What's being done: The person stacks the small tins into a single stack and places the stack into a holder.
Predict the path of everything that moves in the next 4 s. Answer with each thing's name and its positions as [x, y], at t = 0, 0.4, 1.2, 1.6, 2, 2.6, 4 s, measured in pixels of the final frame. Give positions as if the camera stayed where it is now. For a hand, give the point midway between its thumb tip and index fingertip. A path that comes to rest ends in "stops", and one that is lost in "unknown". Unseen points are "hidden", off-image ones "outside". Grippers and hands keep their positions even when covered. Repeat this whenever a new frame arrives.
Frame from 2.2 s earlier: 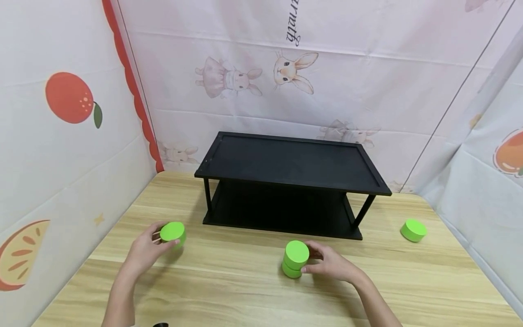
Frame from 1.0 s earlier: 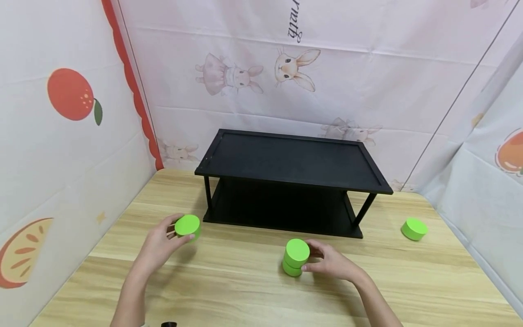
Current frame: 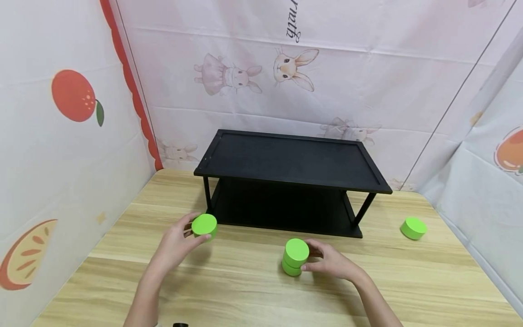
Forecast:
small green round tin: [204, 227] [210, 227] [220, 227] [224, 227] [227, 226] [232, 226] [249, 231]
left hand: [203, 223] [209, 223] [218, 224] [222, 224] [225, 223] [230, 223] [248, 229]

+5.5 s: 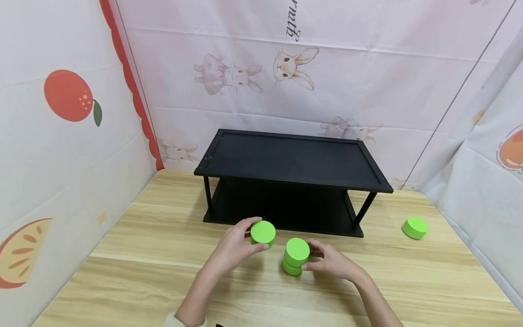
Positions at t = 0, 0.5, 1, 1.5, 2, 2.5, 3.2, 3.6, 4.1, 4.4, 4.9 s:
small green round tin: [263, 233] [267, 235] [272, 235] [277, 236] [282, 238] [286, 240] [293, 240] [297, 241] stops

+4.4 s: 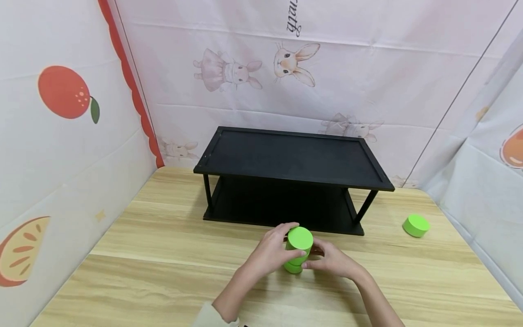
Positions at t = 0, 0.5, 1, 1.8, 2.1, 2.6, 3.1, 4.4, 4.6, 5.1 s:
left hand: [299, 238] [299, 237] [293, 242] [291, 252] stops
right hand: [296, 251] [295, 252] [296, 251] [318, 237] [337, 228] [373, 215] [412, 206] [419, 215] [419, 217] [416, 222]

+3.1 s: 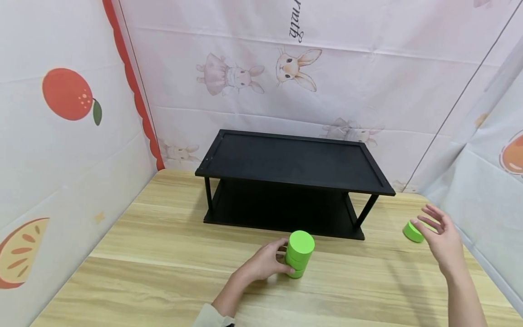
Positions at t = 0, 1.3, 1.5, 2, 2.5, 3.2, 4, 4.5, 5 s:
right hand: [413, 211] [420, 219] [419, 221] [417, 226] [417, 226] [418, 227] [415, 228] stops

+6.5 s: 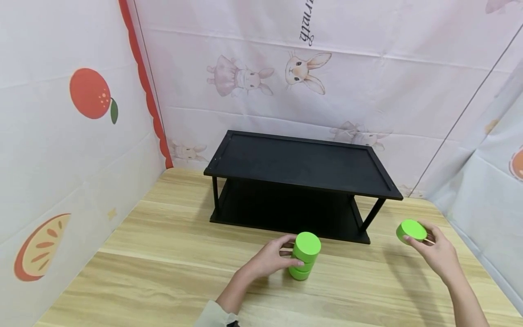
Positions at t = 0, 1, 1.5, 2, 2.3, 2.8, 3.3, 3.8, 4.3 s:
small green round tin: [411, 233] [405, 235] [398, 236] [391, 233] [388, 232] [381, 228] [375, 228] [365, 228] [354, 229]
right hand: [407, 229] [400, 232] [395, 233] [387, 230] [383, 229] [376, 226] [370, 225] [360, 224] [349, 225]

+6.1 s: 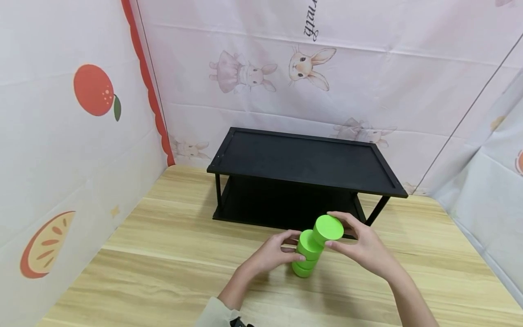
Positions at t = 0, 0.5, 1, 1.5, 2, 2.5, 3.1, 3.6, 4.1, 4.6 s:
small green round tin: [328, 231] [320, 233] [316, 234] stops
left hand: [302, 245] [302, 245] [303, 245] [302, 245] [302, 245] [302, 246] [302, 247] [300, 255] [300, 258] [300, 260]
right hand: [323, 228] [315, 230] [312, 232] [311, 232] [312, 232] [311, 236] [311, 237] [308, 254] [306, 259] [304, 261]

